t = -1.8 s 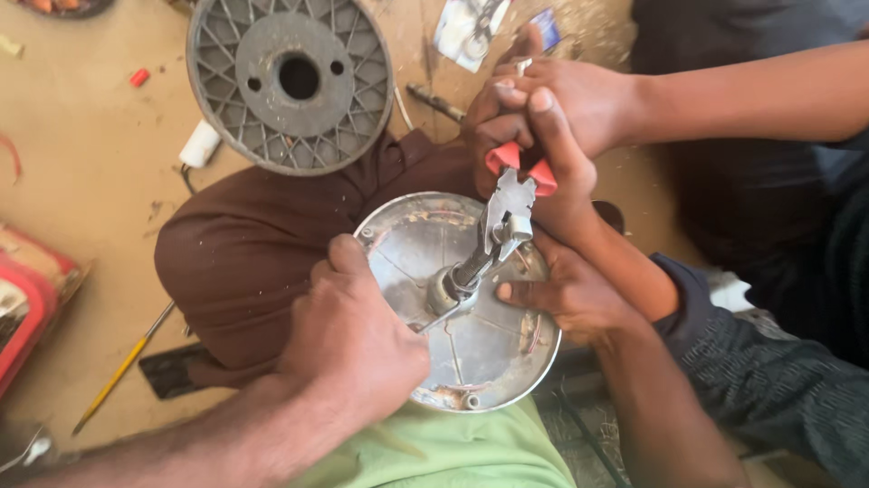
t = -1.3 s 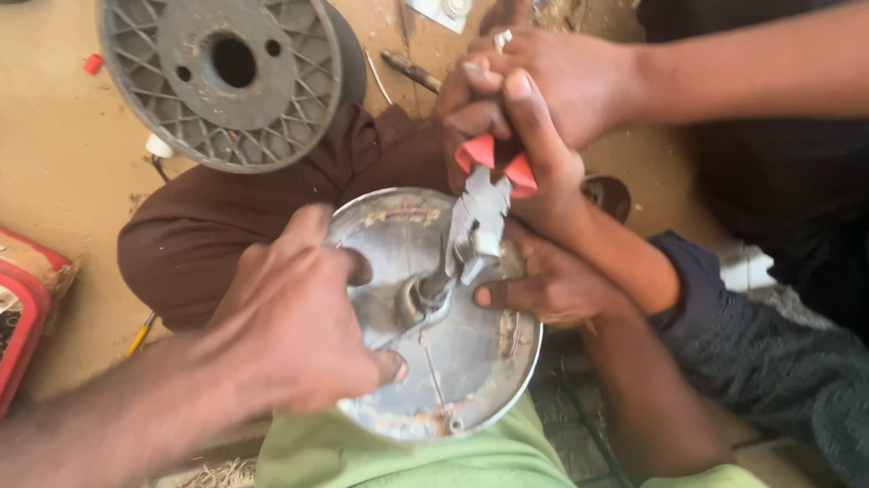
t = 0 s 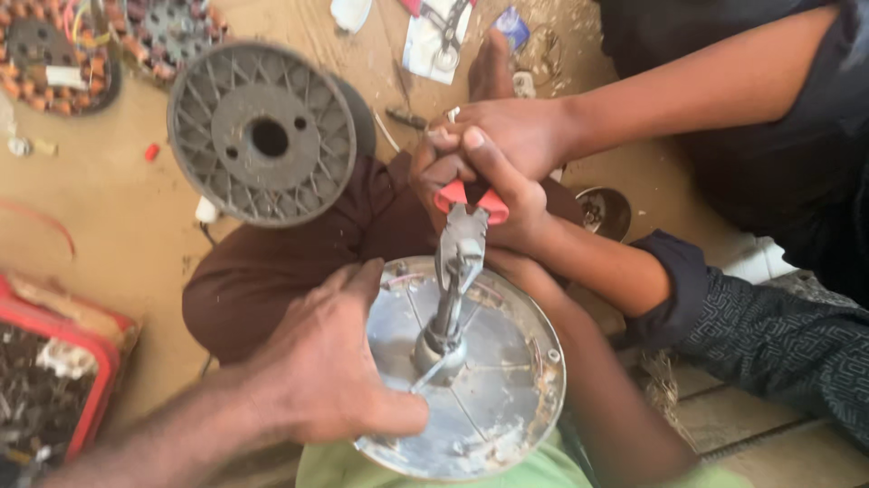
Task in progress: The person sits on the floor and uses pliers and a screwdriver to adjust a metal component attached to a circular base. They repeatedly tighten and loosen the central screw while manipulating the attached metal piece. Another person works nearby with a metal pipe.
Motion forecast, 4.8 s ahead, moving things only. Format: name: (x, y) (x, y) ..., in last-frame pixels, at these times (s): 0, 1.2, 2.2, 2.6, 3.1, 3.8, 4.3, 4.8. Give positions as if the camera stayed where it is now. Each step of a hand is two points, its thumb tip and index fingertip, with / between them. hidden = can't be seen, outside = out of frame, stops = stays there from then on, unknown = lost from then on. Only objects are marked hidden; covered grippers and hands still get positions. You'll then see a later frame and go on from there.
round silver fan motor cover with central shaft: (449, 366) (454, 344) (404, 347) (421, 341) (392, 314) (417, 318) (397, 311) (418, 335)
thin metal wrench: (430, 373) (447, 371) (392, 372) (417, 371) (382, 347) (413, 351) (396, 338) (408, 372)
left hand: (408, 402)/(370, 267) (457, 409)/(400, 243) (377, 410)/(297, 223) (407, 409)/(314, 246) (383, 396)/(316, 205) (403, 396)/(372, 220) (373, 384)/(291, 222) (408, 405)/(367, 222)
right hand: (426, 173)/(446, 204) (465, 112)/(456, 165) (424, 152)/(432, 178) (433, 162)/(437, 177) (431, 139)/(435, 159) (435, 163)/(436, 176) (442, 136)/(443, 148) (439, 145)/(444, 167)

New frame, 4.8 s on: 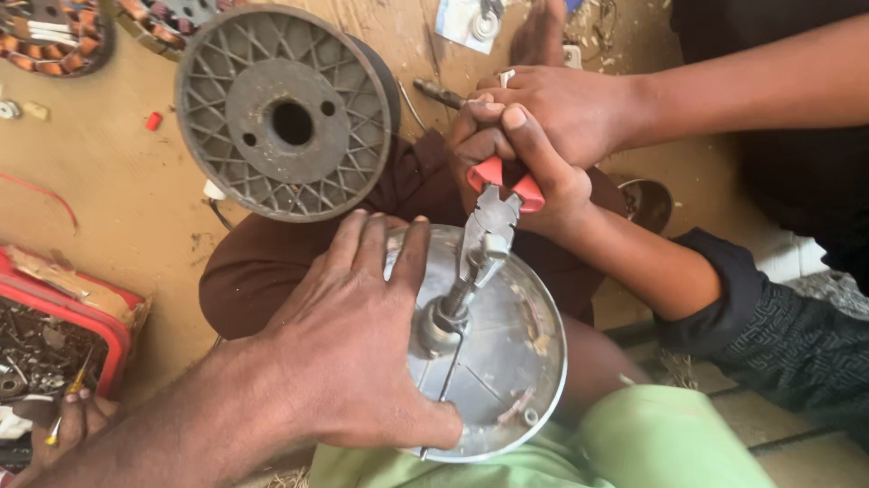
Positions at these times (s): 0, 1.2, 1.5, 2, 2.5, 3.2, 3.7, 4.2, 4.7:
round silver fan motor cover with central shaft: (454, 342) (451, 312) (445, 315) (449, 298) (457, 318) (463, 329) (462, 336) (465, 336) (467, 327)
thin metal wrench: (445, 384) (451, 350) (447, 356) (446, 340) (467, 367) (500, 374) (499, 377) (500, 363) (517, 391)
left hand: (445, 417)/(401, 217) (455, 388)/(390, 189) (441, 396)/(360, 203) (452, 353)/(405, 226) (512, 297)/(490, 283) (515, 292)/(496, 282) (509, 293)/(475, 295) (505, 295)/(479, 292) (573, 364)/(499, 290)
right hand: (487, 137)/(488, 159) (511, 114)/(483, 150) (497, 122)/(486, 144) (500, 154)/(497, 152) (504, 119)/(501, 142) (512, 150)/(511, 172) (520, 101)/(513, 167) (475, 159)/(477, 162) (512, 112)/(507, 135)

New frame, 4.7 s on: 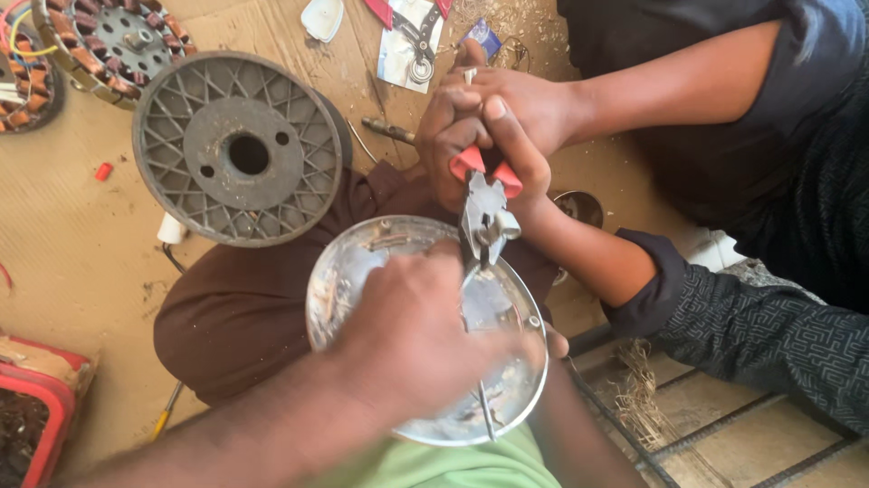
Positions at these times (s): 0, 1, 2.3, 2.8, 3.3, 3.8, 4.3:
round silver fan motor cover with central shaft: (428, 329) (435, 349) (409, 310) (382, 315) (417, 306) (387, 317) (397, 328)
thin metal wrench: (479, 380) (436, 418) (414, 335) (392, 324) (405, 315) (393, 338) (399, 347)
left hand: (525, 345)/(453, 291) (471, 338)/(453, 292) (412, 360)/(395, 310) (360, 339)/(364, 311) (396, 336)/(388, 297) (381, 344)/(375, 293) (399, 363)/(412, 287)
right hand: (442, 132)/(444, 156) (446, 171)/(442, 185) (440, 145)/(440, 166) (440, 146)/(438, 171) (441, 185)/(420, 178) (481, 89)/(465, 101) (461, 176)/(425, 185)

